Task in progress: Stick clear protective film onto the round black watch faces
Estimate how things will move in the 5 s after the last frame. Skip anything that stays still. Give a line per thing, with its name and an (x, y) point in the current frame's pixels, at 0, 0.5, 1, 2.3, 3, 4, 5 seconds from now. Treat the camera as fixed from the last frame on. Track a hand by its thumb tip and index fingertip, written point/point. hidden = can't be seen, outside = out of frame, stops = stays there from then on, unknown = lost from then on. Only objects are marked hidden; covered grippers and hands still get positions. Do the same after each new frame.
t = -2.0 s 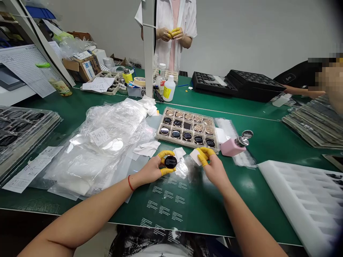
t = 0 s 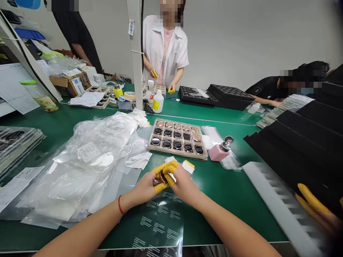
round black watch face: (161, 178) (164, 176) (162, 177) (159, 168) (156, 164) (151, 160) (157, 165)
clear sheet of printed protective films: (160, 223) (160, 223) (160, 223) (160, 223) (160, 223) (166, 199) (171, 209)
left hand: (169, 185)/(172, 165) (168, 187)/(165, 160) (169, 184)/(171, 166) (161, 179)/(163, 163) (163, 171)/(158, 158) (158, 166)/(151, 155) (163, 173)/(161, 159)
right hand: (168, 173)/(165, 175) (165, 173)/(163, 167) (164, 174)/(163, 175) (160, 174)/(154, 176) (174, 157)/(172, 157) (166, 167)/(165, 154) (170, 162)/(171, 164)

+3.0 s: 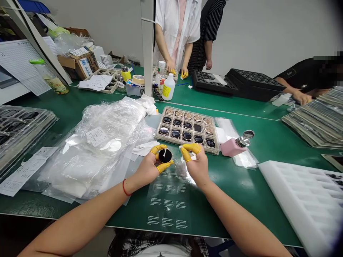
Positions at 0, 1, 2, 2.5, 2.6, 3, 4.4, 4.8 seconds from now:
round black watch face: (165, 155) (160, 151) (166, 157) (168, 160) stops
clear sheet of printed protective films: (169, 196) (174, 193) (177, 200) stops
small white and yellow scraper card: hidden hidden hidden hidden hidden hidden (199, 149) (172, 153)
left hand: (171, 163)/(167, 149) (167, 157)/(159, 145) (172, 165)/(169, 150) (173, 168)/(174, 154) (173, 168)/(174, 154) (174, 168)/(174, 154) (174, 170)/(173, 156) (174, 171)/(174, 156)
right hand: (184, 149)/(182, 149) (175, 159)/(175, 146) (180, 155)/(181, 156) (173, 155)/(173, 156) (173, 155)/(173, 157) (173, 155)/(173, 156) (199, 151)/(196, 150) (175, 157)/(171, 155)

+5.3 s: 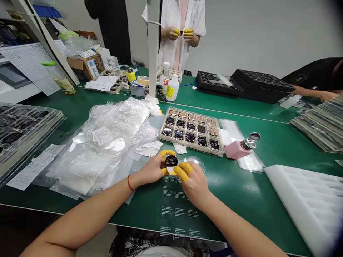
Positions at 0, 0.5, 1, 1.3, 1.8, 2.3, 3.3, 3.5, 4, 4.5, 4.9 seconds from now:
round black watch face: (171, 161) (172, 161) (205, 124) (204, 126) (202, 129) stops
round black watch face: (213, 131) (213, 131) (213, 131) (213, 131) (213, 131) (215, 129) (171, 166) (171, 165) (170, 160) stops
small white and yellow scraper card: (171, 169) (198, 159) stops
left hand: (175, 171)/(176, 157) (176, 171)/(177, 156) (167, 156)/(164, 140) (166, 161)/(169, 153) (167, 160)/(169, 147) (172, 157)/(168, 147) (178, 174)/(181, 153) (176, 173)/(177, 157) (175, 168)/(173, 154) stops
right hand: (179, 171)/(171, 171) (198, 155)/(195, 154) (206, 123)/(205, 120) (194, 133)/(189, 130) (176, 163)/(173, 152) (214, 127)/(210, 125) (174, 163)/(171, 163) (184, 161)/(182, 160) (180, 153)/(178, 155) (171, 165)/(166, 165) (174, 156)/(172, 156)

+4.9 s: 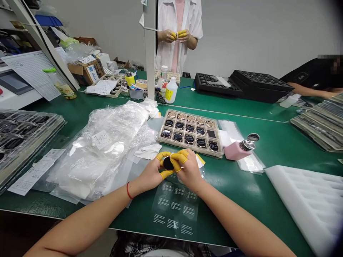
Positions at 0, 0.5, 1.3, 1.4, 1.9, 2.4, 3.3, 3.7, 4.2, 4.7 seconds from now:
round black watch face: (168, 163) (157, 148) (159, 150) (162, 154) (169, 162) (169, 163) (169, 164) (168, 166) (169, 164) (170, 161)
clear sheet of printed protective films: (176, 202) (173, 179) (174, 174) (171, 180) (168, 197) stops
small white and yellow scraper card: (200, 161) (200, 161) (200, 161) (200, 161) hidden hidden (195, 157) (168, 161) (171, 171) (193, 162)
left hand: (174, 171)/(173, 157) (166, 155)/(158, 141) (166, 158)/(161, 143) (169, 162)/(164, 146) (174, 171)/(174, 154) (174, 171)/(174, 155) (176, 173)/(173, 156) (175, 174)/(174, 158) (175, 173)/(175, 159) (175, 172)/(173, 155)
right hand: (173, 158)/(170, 159) (186, 155)/(185, 145) (193, 149)/(191, 148) (191, 148)/(190, 147) (172, 157)/(172, 159) (172, 158)/(172, 159) (200, 159)/(199, 160) (175, 163)/(171, 161) (184, 172)/(174, 171) (196, 159)/(194, 156)

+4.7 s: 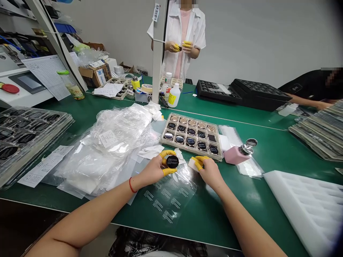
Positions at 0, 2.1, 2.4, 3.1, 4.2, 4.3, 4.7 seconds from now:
round black watch face: (172, 161) hidden hidden (212, 137) stops
round black watch face: (211, 129) hidden (167, 174) (171, 163) (170, 158) (167, 155) (166, 154)
clear sheet of printed protective films: (170, 194) (170, 194) (170, 194) (170, 194) (172, 187) (172, 183) (173, 177)
small white wipe: (179, 155) (179, 155) (179, 155) (179, 155) (180, 151) (176, 143) (176, 143)

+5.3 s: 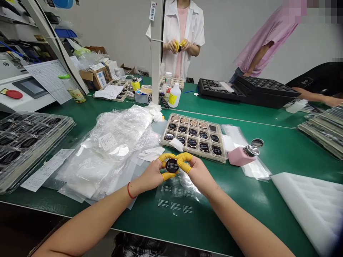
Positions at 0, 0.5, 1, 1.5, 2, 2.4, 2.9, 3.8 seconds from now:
small white and yellow scraper card: hidden hidden hidden hidden hidden (196, 166) (177, 170) (179, 170)
right hand: (177, 161)/(176, 163) (177, 162)/(176, 163) (177, 163)/(177, 163) (178, 163)/(177, 164) (179, 162)/(177, 162) (200, 167)/(201, 161) (182, 173)/(177, 169) (187, 171)/(182, 165)

